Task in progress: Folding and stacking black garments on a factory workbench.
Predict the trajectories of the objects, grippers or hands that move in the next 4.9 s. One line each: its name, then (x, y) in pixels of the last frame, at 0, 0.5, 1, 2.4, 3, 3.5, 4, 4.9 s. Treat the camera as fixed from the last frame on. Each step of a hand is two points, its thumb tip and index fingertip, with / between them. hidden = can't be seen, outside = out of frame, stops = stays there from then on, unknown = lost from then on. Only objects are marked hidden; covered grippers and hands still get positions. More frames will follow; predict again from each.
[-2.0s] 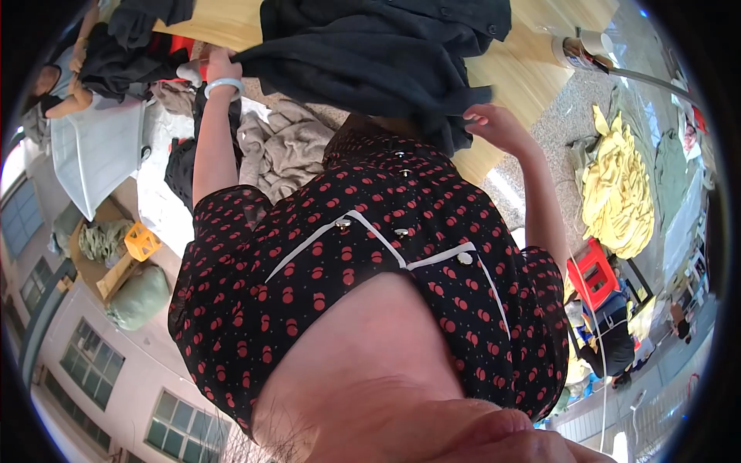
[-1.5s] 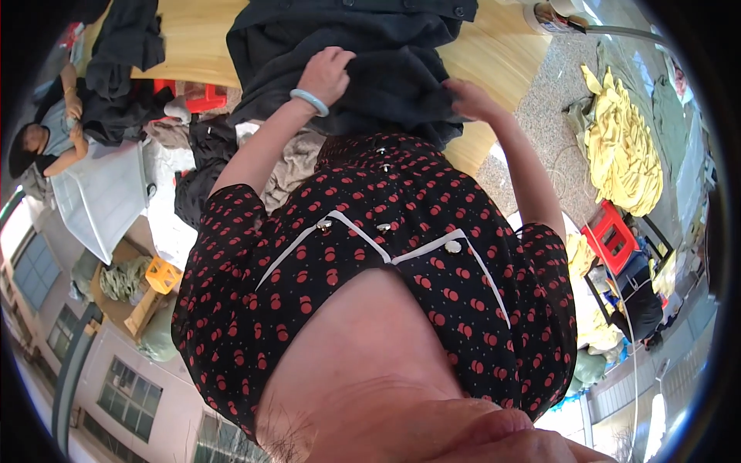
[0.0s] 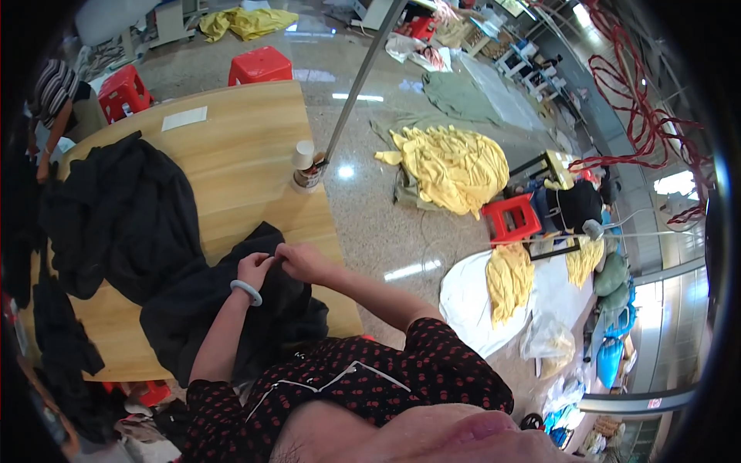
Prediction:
black buttoned coat: (234, 307) (235, 307) (236, 317) (229, 325) (230, 322) (235, 321) (236, 318) (246, 318)
left hand: (272, 259)/(268, 257) (269, 254)/(265, 249) (271, 260)/(272, 266) (267, 266)/(266, 257) (245, 319)/(241, 321) (210, 306)/(195, 295) (239, 325)/(220, 311) (226, 331)/(221, 319)
right hand: (288, 261)/(282, 255) (287, 267)/(282, 261) (289, 261)/(283, 255) (282, 259)/(278, 257) (303, 217)/(295, 212) (303, 207)/(295, 201) (292, 203)/(287, 200) (315, 258)/(315, 250)

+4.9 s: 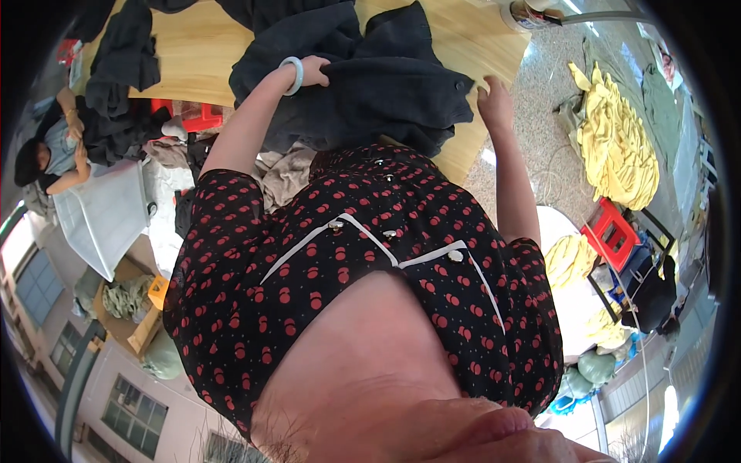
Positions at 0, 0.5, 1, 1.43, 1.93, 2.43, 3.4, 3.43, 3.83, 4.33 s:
black buttoned coat: (359, 83) (354, 87) (354, 83) (354, 84) (351, 83) (348, 80) (358, 87) (357, 87) (350, 94) (351, 101)
left hand: (328, 83)/(330, 71) (411, 69)/(400, 61) (413, 86)/(412, 72) (414, 86)/(410, 75) (417, 76)/(409, 70) (416, 86)/(408, 74) (392, 70)/(391, 57) (376, 67)/(374, 54) (357, 72)/(345, 65) (366, 89)/(359, 77)
right hand: (478, 85)/(483, 78) (423, 89)/(426, 77) (423, 97)/(423, 92) (427, 95)/(424, 90) (426, 85)/(427, 79) (428, 85)/(430, 84) (449, 69)/(447, 59) (447, 66)/(447, 57) (377, 86)/(376, 73) (383, 94)/(380, 89)

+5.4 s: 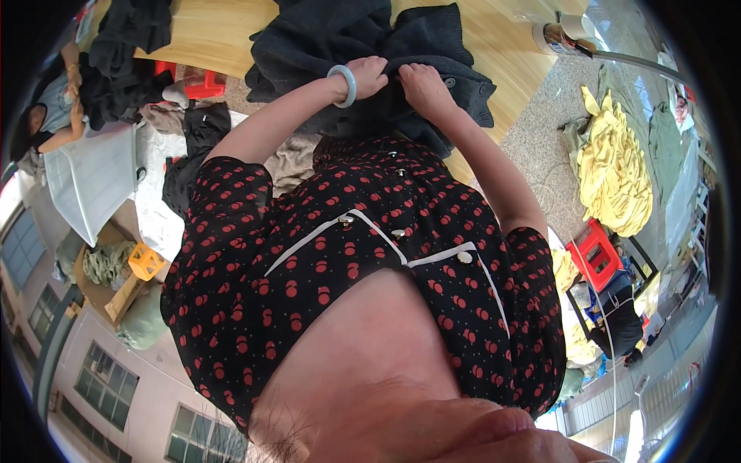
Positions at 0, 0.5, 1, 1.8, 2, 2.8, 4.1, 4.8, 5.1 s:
black buttoned coat: (370, 87) (367, 88) (367, 86) (372, 71) (370, 71) (370, 73) (164, 198) (140, 180) (140, 180)
left hand: (384, 77)/(379, 71) (414, 76)/(410, 73) (345, 65)/(340, 51) (347, 64)/(346, 63) (349, 64)/(350, 66) (355, 81)/(345, 75) (97, 303)/(95, 288) (147, 119)/(144, 123) outside
right hand: (403, 79)/(405, 79) (428, 73)/(429, 64) (371, 73)/(369, 61) (350, 83)/(348, 78) (360, 77)/(356, 72) (362, 72)/(366, 71) (432, 35)/(430, 35) (413, 53)/(413, 53) (384, 9)/(389, 6)

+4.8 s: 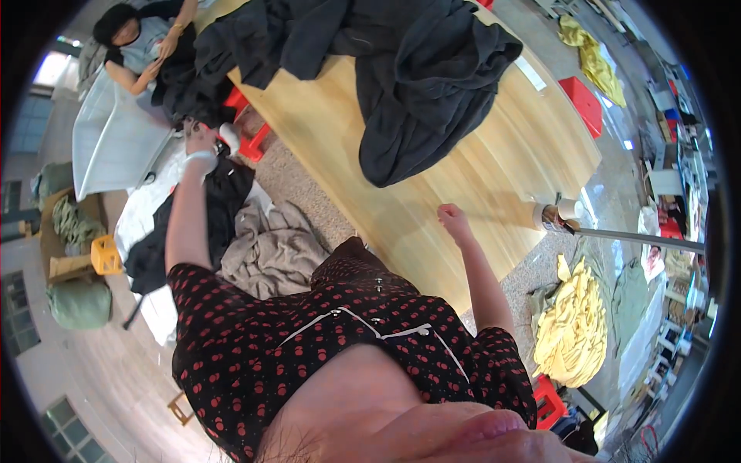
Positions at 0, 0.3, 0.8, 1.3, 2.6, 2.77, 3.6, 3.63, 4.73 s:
black buttoned coat: (426, 87) (406, 76) (413, 59) (427, 81) (481, 213) (447, 174) (401, 210) (402, 209) (459, 194)
left hand: (187, 149)/(181, 150) (383, 53)/(362, 46) (449, 83)/(456, 82) (480, 136)/(497, 127) outside outside (339, 92)/(322, 80) (357, 104)/(341, 86) (392, 19)/(398, 12)
right hand: (428, 204)/(427, 203) (422, 160)/(426, 158) (451, 64)/(474, 67) (460, 91)/(455, 88) (578, 337)/(581, 290) (480, 292)/(475, 265) (425, 308)/(430, 299) (427, 306)/(431, 298) (562, 315)/(569, 307)

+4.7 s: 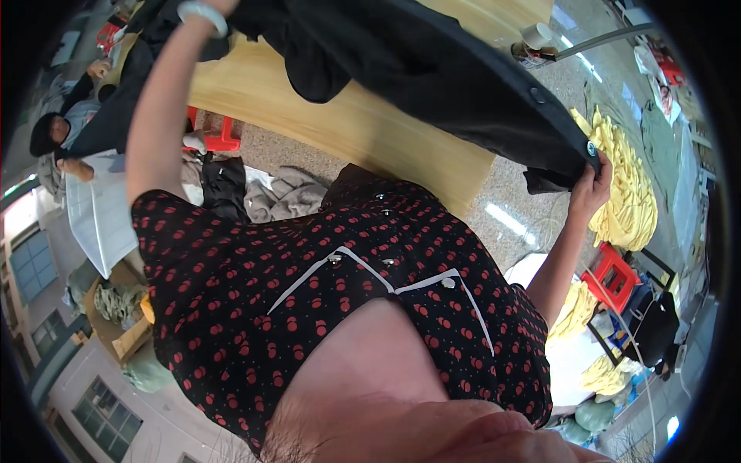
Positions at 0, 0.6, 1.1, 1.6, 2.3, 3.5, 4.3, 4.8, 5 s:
black buttoned coat: (405, 64) (491, 67) (336, 46) (361, 54) (363, 55) (346, 69) (348, 67) (339, 56) (337, 55)
right hand: (590, 161)/(595, 149) (603, 169)/(611, 169) (472, 98)/(468, 90) (467, 117)/(465, 100) (469, 106)/(469, 104) (444, 131)/(439, 124) (448, 112)/(447, 97) (451, 116)/(448, 103) (450, 114)/(449, 109)

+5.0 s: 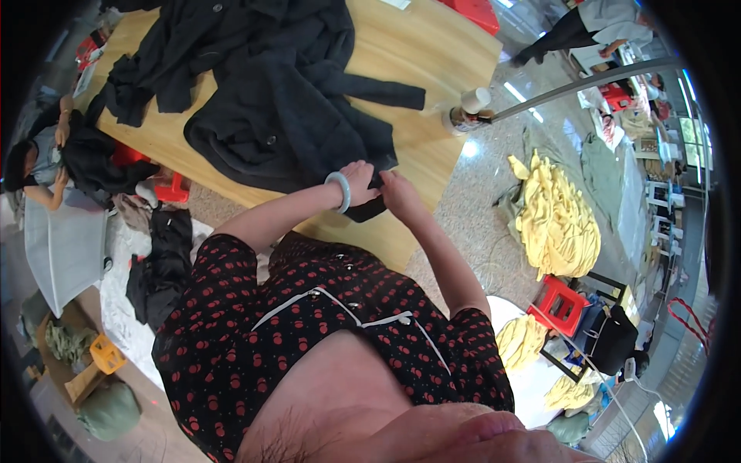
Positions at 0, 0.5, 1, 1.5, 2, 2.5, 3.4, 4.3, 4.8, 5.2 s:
black buttoned coat: (287, 125) (291, 126) (296, 140) (290, 150) (288, 156) (302, 154) (323, 152) (310, 153) stops
left hand: (377, 194)/(366, 175) (367, 190)/(364, 182) (365, 174)/(370, 172) (359, 160)/(354, 157) (314, 175)/(308, 163) (271, 186)/(274, 170) (242, 152)/(238, 150) (350, 157)/(350, 151) (345, 167)/(346, 155) (348, 170)/(350, 161)
right hand: (386, 186)/(386, 180) (380, 193)/(381, 190) (384, 177)/(381, 174) (385, 164)/(376, 163) (384, 164)/(378, 153) (438, 164)/(433, 152) (449, 168)/(446, 162) (360, 180)/(359, 169) (354, 186)/(353, 183) (358, 179)/(357, 177)

